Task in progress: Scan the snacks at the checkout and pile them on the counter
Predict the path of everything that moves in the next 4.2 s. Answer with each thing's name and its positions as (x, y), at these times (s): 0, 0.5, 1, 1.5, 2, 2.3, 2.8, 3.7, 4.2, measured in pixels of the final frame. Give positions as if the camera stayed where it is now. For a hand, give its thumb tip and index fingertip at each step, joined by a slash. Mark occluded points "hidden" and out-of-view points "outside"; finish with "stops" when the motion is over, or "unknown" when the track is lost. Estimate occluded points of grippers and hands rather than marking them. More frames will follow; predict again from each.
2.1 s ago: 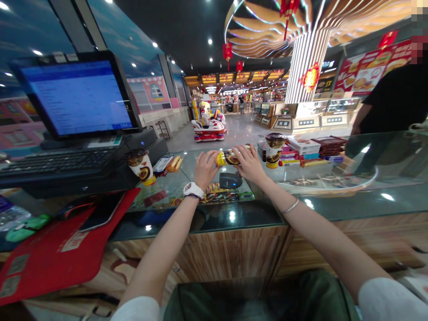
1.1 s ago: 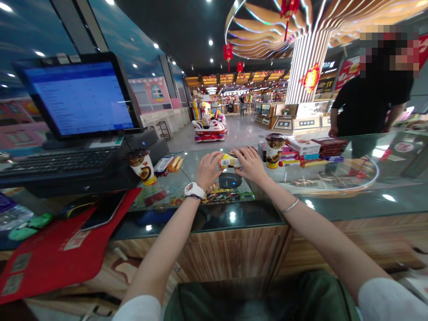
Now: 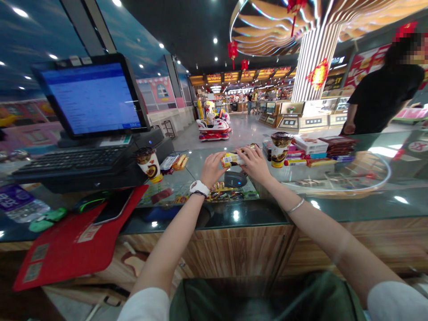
brown, white and yellow snack cup: (237, 159) (232, 157) (230, 154) (229, 152) (224, 150) (222, 152) (221, 151) (223, 150) (229, 151)
black handheld barcode scanner: (235, 179) (235, 179) (236, 179) (233, 167) (233, 162) (232, 163) (232, 163) (229, 176) (230, 179)
left hand: (227, 167)/(227, 154) (222, 166)/(221, 156) (217, 165)/(216, 156) (216, 163)/(216, 155) (213, 164)/(212, 157) (210, 165)/(210, 157) (210, 165)/(210, 157) (211, 164)/(210, 156) (216, 164)/(214, 156)
right hand: (242, 164)/(235, 151) (243, 163)/(231, 156) (248, 180)/(232, 172) (242, 174)/(234, 163) (237, 172)/(238, 166) (237, 173)/(237, 168) (237, 173)/(238, 168) (240, 179)/(229, 172) (242, 180)/(232, 174)

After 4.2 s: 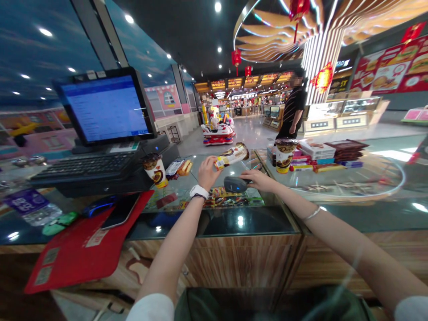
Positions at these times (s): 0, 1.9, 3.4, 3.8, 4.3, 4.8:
brown, white and yellow snack cup: (233, 156) (365, 154) (384, 143) stops
right hand: (247, 186)/(236, 179) (345, 173)/(369, 156) (351, 169)/(362, 158) (349, 166)/(360, 156) (357, 165)/(364, 155) (317, 177)/(319, 158)

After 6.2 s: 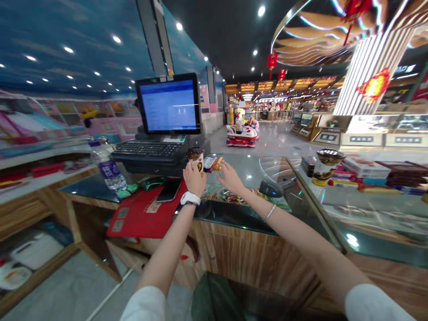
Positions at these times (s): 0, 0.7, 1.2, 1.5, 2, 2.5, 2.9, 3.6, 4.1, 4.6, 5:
brown, white and yellow snack cup: (196, 160) (196, 161) (199, 161) (204, 160) (227, 151) (266, 146) (274, 147) (269, 149) (276, 160) stops
left hand: (202, 173)/(200, 164) (196, 174)/(191, 165) (198, 175)/(195, 164) (202, 173)/(200, 162) (226, 162)/(221, 153) (262, 154)/(258, 145) (273, 159)/(265, 148) (264, 162)/(259, 148) (264, 168)/(271, 156) (267, 167)/(260, 150) (265, 167)/(263, 156)
right hand: (219, 176)/(216, 165) (201, 174)/(204, 160) (202, 175)/(206, 161) (207, 173)/(212, 159) (229, 165)/(236, 148) (264, 158)/(275, 143) (271, 161)/(282, 145) (278, 162)/(281, 146) (279, 168)/(275, 151) (284, 168)/(280, 153) (281, 169)/(279, 154)

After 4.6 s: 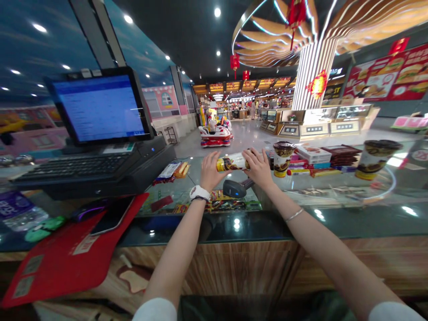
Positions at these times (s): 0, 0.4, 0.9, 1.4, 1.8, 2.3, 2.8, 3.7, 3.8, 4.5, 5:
brown, white and yellow snack cup: (234, 162) (234, 163) (236, 164) (236, 165) (236, 165) (237, 166) (234, 160) (229, 158) (227, 158) (221, 160) (223, 159)
black handheld barcode scanner: (235, 188) (235, 188) (235, 188) (235, 188) (235, 188) (235, 188) (235, 188) (239, 167) (240, 165) (237, 169) (237, 169)
left hand: (230, 170)/(221, 153) (229, 170)/(225, 158) (228, 170)/(228, 158) (229, 172)/(229, 160) (229, 172)/(231, 160) (228, 173)/(230, 162) (222, 170)/(222, 160) (216, 170)/(216, 160) (216, 170)/(215, 160) (212, 171)/(210, 160) (212, 171)/(211, 160)
right hand: (247, 168)/(241, 154) (245, 169)/(240, 154) (244, 170)/(238, 156) (243, 172)/(237, 157) (244, 171)/(236, 158) (244, 170)/(235, 158) (254, 180)/(238, 171) (246, 177)/(240, 166) (247, 176)/(242, 165) (246, 177)/(244, 174) (245, 178)/(243, 172)

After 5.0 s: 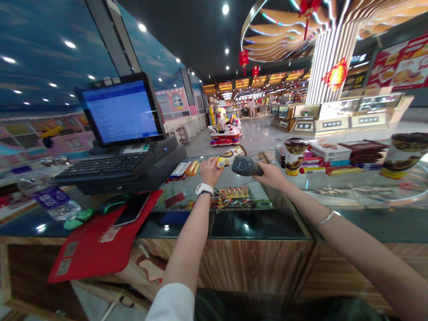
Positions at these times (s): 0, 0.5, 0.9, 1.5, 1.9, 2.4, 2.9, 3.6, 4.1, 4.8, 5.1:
brown, white and yellow snack cup: (231, 157) (233, 155) (237, 154) (261, 150) (305, 158) (373, 160) (399, 161) outside outside outside outside
black handheld barcode scanner: (245, 167) (242, 181) (241, 184) (249, 177) stops
left hand: (221, 168)/(220, 158) (222, 167)/(220, 157) (226, 166)/(223, 155) (246, 165)/(243, 153) (285, 173)/(280, 161) (339, 182)/(338, 171) (361, 187)/(375, 173) (393, 190)/(412, 177) (395, 182)/(393, 168) (395, 173)/(392, 163) (394, 174)/(392, 163)
right hand: (254, 176)/(252, 170) (254, 184)/(242, 176) (255, 188)/(242, 181) (262, 172)/(264, 161) (295, 174)/(303, 162) (355, 180)/(371, 159) (376, 177)/(417, 156) (415, 198)/(426, 175) (412, 190)/(422, 169) (406, 187)/(420, 171) (408, 187)/(425, 171)

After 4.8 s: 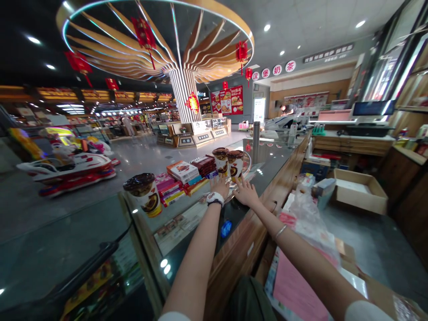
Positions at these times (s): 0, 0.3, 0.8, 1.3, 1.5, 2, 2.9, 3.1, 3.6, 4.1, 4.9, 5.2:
left hand: (228, 183)/(226, 175) (227, 185)/(225, 176) (218, 194)/(216, 183) (193, 217)/(190, 201) (172, 231)/(169, 212) (62, 309)/(64, 274) outside outside outside outside unknown
right hand: (234, 191)/(235, 177) (234, 190)/(236, 177) (229, 195)/(228, 179) (197, 217)/(194, 197) (178, 231)/(172, 209) (86, 298)/(75, 267) outside outside outside outside unknown

